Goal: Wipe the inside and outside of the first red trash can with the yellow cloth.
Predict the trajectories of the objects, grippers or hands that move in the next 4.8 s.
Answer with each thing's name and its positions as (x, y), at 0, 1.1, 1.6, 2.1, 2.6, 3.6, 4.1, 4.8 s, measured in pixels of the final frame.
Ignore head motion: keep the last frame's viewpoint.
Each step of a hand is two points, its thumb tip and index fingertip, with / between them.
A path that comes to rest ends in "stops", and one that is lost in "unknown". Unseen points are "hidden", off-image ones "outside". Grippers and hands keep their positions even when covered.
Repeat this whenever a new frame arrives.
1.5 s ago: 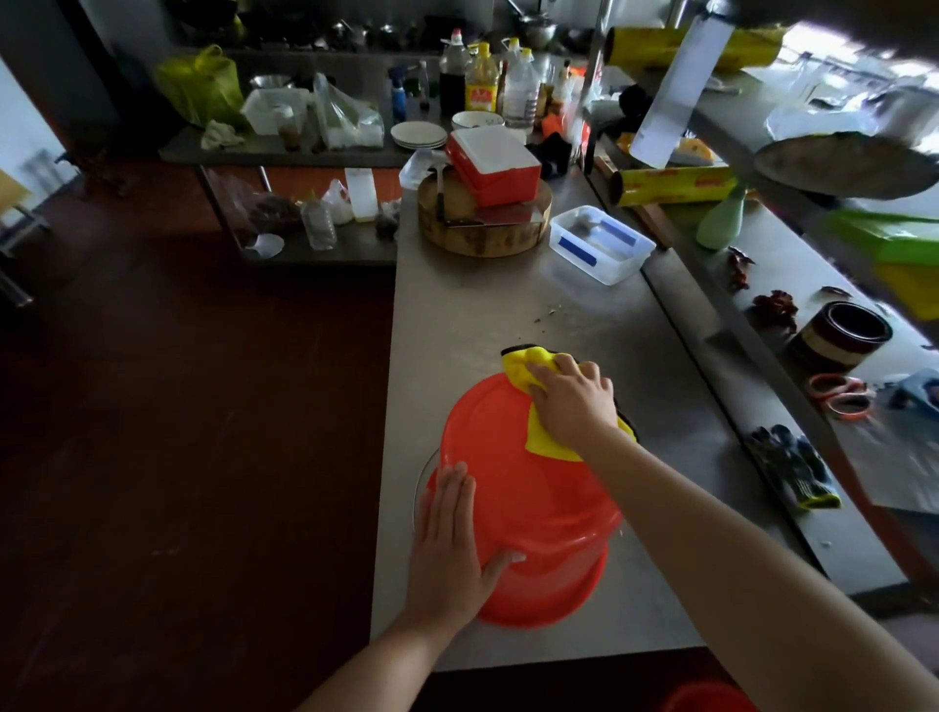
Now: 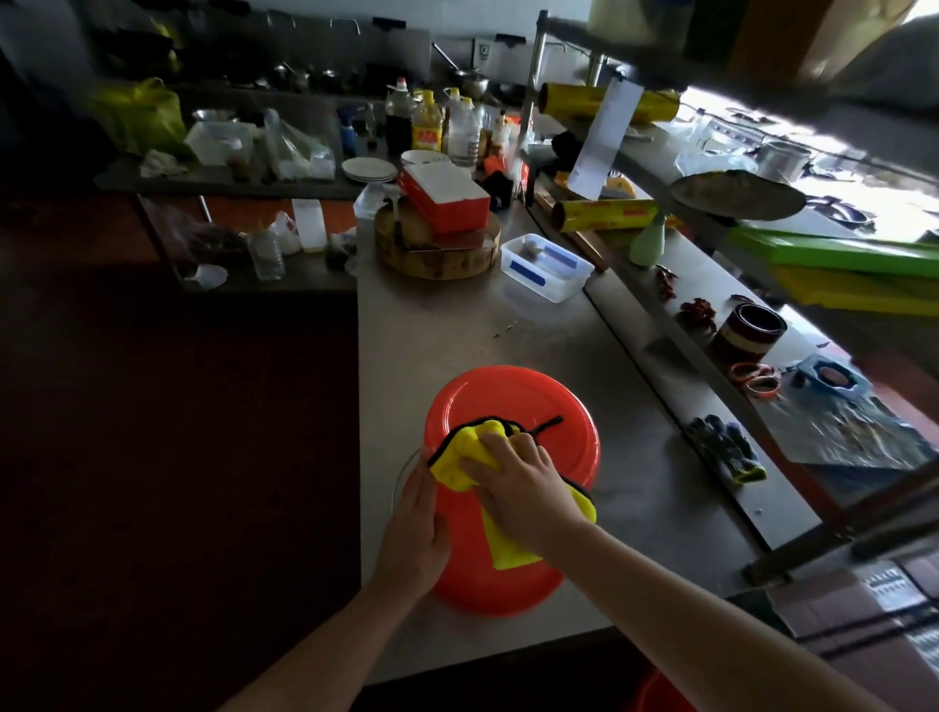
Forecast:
yellow cloth with black trim: (502, 484) (552, 403) (591, 443) (652, 451) (688, 498) (667, 533) (670, 540) (670, 540)
left hand: (435, 512)/(431, 451) (445, 504)/(454, 449) (465, 489)/(469, 446) (673, 471)/(644, 468) (703, 472)/(716, 463) (638, 570)/(652, 554) (627, 441)/(631, 422) (518, 432)/(469, 374)
right hand: (480, 485)/(462, 459) (549, 383)/(540, 375) (589, 410)/(579, 402) (662, 413)/(670, 387) (726, 506)/(729, 456) (729, 590)/(705, 559) (672, 439)/(657, 426) (520, 421)/(535, 363)

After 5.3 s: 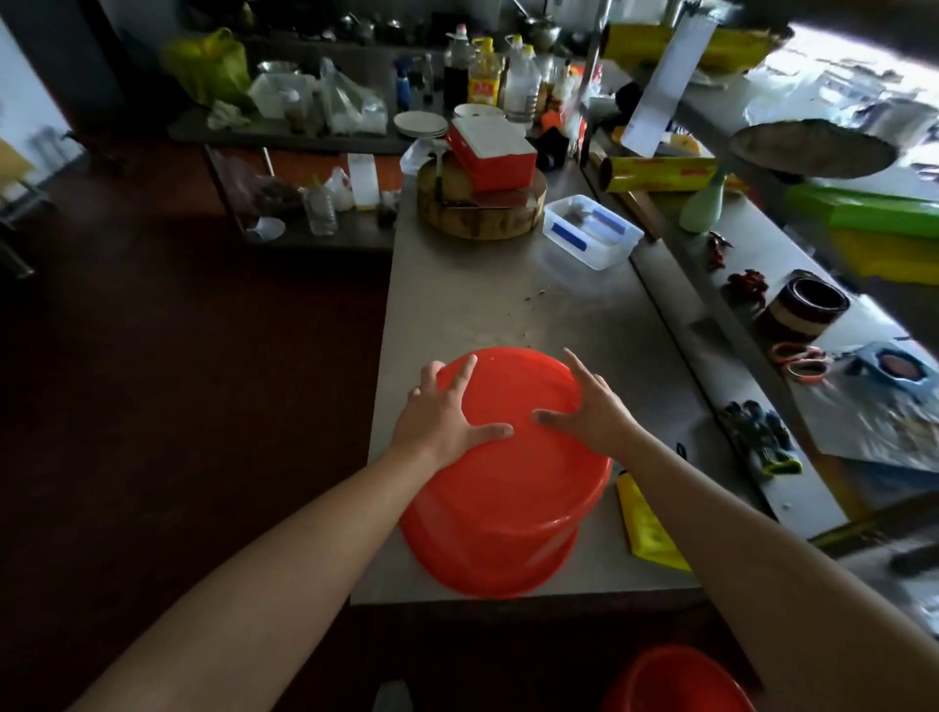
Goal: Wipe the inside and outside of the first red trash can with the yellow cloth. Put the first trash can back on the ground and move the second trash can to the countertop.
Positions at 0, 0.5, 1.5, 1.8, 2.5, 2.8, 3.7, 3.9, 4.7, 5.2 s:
red plastic bucket with wire handle: (502, 470) (522, 558) (513, 584) (504, 618) outside (518, 706) outside outside outside outside
left hand: (515, 437)/(467, 362) (536, 542)/(438, 458) (513, 513)/(492, 468) (514, 565)/(490, 463) outside/(518, 630) outside outside outside outside/(496, 709) outside
right hand: (530, 425)/(567, 356) (571, 516)/(603, 460) (531, 519)/(547, 461) (514, 588)/(555, 472) (623, 572)/(647, 511) (644, 589)/(663, 563) outside outside outside outside

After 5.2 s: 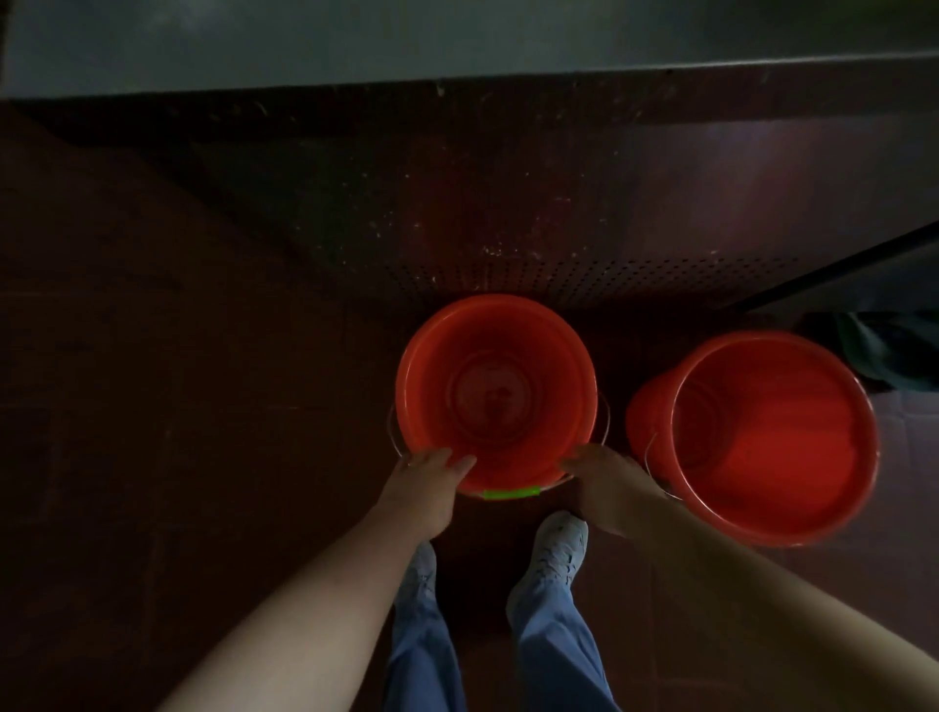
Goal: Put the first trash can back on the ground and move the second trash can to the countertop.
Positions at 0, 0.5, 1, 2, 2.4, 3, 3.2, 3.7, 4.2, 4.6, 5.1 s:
red plastic bucket with wire handle: (760, 437) (760, 437) (760, 437) (771, 440) (837, 452) outside hidden hidden hidden hidden hidden
left hand: (439, 498)/(470, 454) (478, 516)/(494, 466) (636, 549)/(653, 497) (690, 357)/(659, 372) (725, 342)/(698, 372) outside/(892, 455) unknown
right hand: (584, 486)/(554, 461) (604, 516)/(593, 483) (769, 566)/(762, 508) (933, 457)/(865, 465) outside unknown

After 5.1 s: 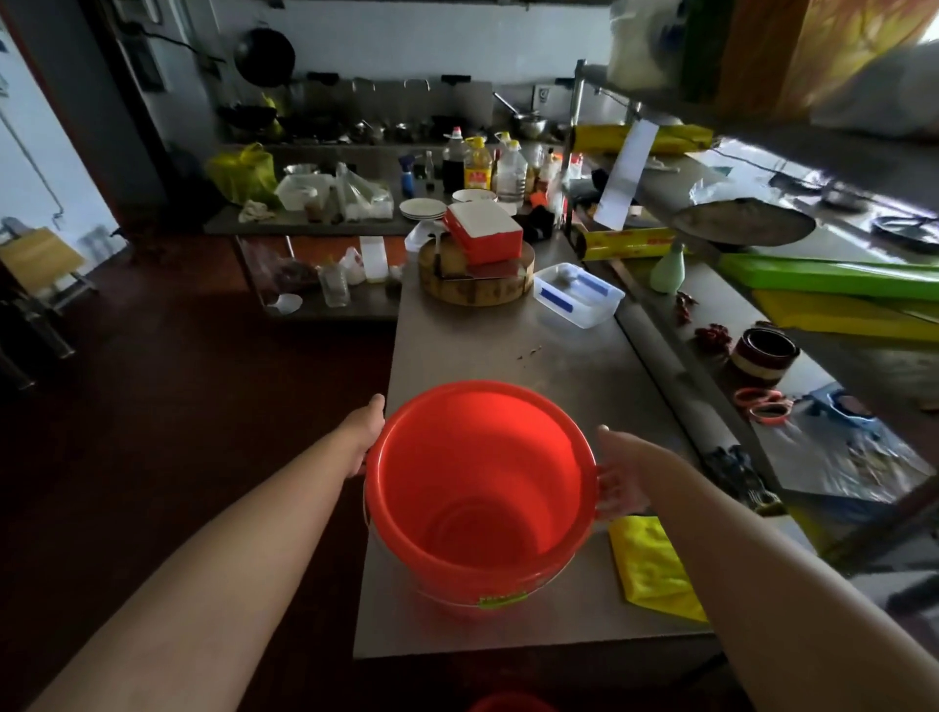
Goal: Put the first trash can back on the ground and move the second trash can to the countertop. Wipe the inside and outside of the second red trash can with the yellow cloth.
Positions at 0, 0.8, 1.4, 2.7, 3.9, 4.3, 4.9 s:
yellow cloth with black trim: (654, 568) (654, 568) (665, 564) (679, 480) (495, 538) (506, 565) (525, 553)
left hand: (379, 397)/(393, 428) (580, 377)/(571, 392) (664, 554)/(652, 547) (705, 426)/(700, 420) (410, 533)/(434, 520) (404, 552)/(417, 500) (393, 547)/(405, 527)
right hand: (596, 428)/(584, 481) (710, 412)/(692, 446) (712, 542)/(714, 557) (712, 479)/(713, 469) (478, 602)/(471, 556) (429, 579)/(452, 553) (433, 588)/(454, 532)

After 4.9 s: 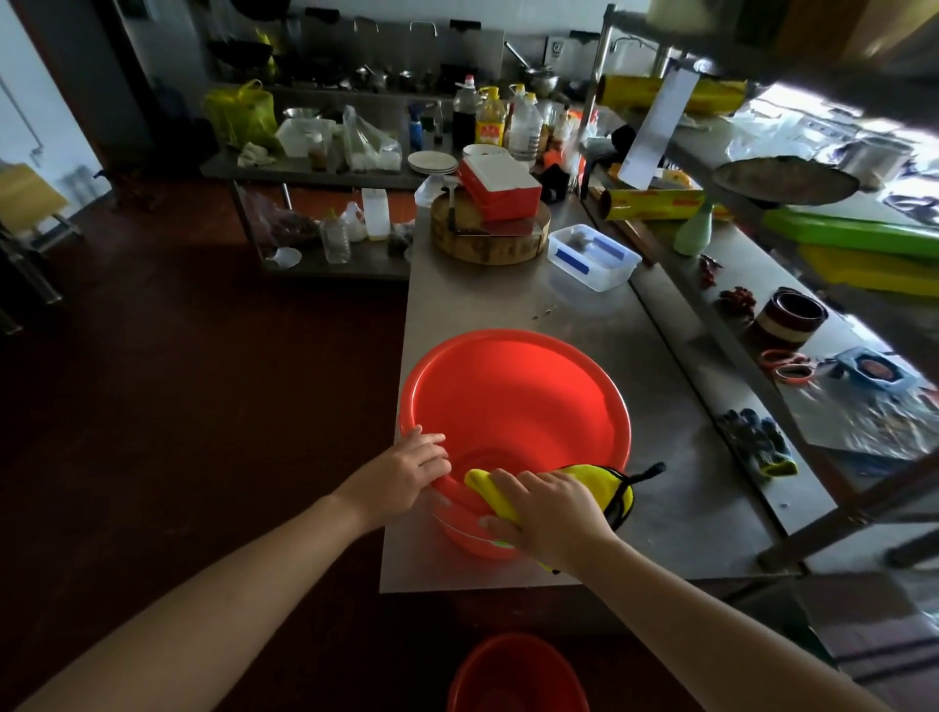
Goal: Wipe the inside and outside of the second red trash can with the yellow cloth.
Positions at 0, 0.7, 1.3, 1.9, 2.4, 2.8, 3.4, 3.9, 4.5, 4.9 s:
red plastic bucket with wire handle: (515, 433) (513, 428) (525, 426) (531, 428) (530, 428) (540, 426) (541, 427) (547, 426) (557, 425) (556, 427)
yellow cloth with black trim: (558, 496) (581, 469) (591, 467) (607, 470) (599, 471) (590, 480) (594, 481) (609, 475) (618, 478) (615, 484)
left hand: (437, 483)/(446, 465) (447, 480)/(450, 461) (447, 466)/(457, 456) (462, 469)/(468, 455) (488, 488)/(487, 470) (508, 493)/(500, 466) (500, 496)/(495, 470) (483, 481)/(485, 444) (487, 463)/(487, 432) (479, 458)/(489, 448)
right hand: (484, 519)/(498, 470) (534, 509)/(534, 463) (544, 506)/(546, 461) (567, 502)/(565, 459) (558, 507)/(559, 461) (521, 498)/(533, 461) (532, 503)/(539, 464) (559, 501)/(558, 460) (568, 497)/(568, 456) (574, 512)/(570, 462)

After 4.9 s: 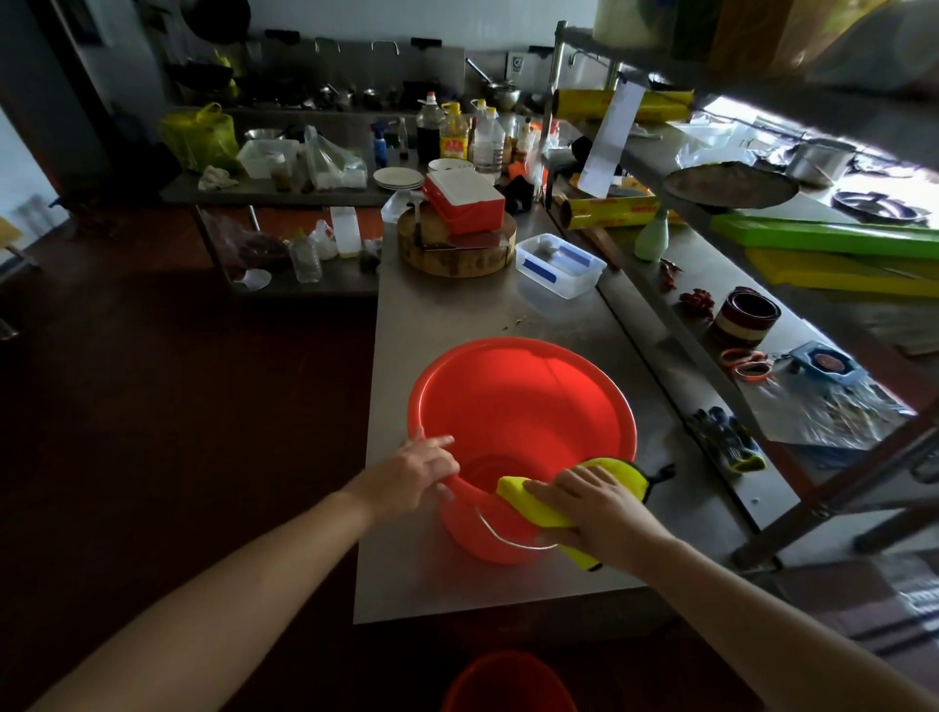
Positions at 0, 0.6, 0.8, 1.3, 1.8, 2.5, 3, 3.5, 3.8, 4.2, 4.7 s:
red plastic bucket with wire handle: (521, 442) (536, 440) (538, 437) (547, 444) (581, 506) (589, 529) (582, 525) (587, 536) (556, 547) (576, 568) (591, 569)
yellow cloth with black trim: (578, 498) (577, 503) (597, 493) (601, 522) (640, 631) (641, 643) (549, 589) (584, 556) (555, 581) (559, 605) (595, 602)
left hand: (443, 480)/(454, 468) (452, 474)/(468, 461) (454, 467)/(465, 451) (504, 532)/(479, 493) (533, 660)/(519, 619) (557, 685)/(538, 661) (546, 691)/(535, 666) (538, 703)/(531, 674) (525, 711)/(523, 690) outside/(519, 684) outside/(529, 687)
right hand: (538, 530)/(533, 478) (532, 532)/(531, 475) (563, 520)/(555, 468) (561, 554)/(550, 503) (560, 599)/(565, 579) (571, 638)/(558, 608) (490, 554)/(488, 556) (525, 573)/(525, 563) (509, 588)/(497, 581) (522, 615)/(520, 573) (549, 620)/(550, 580)

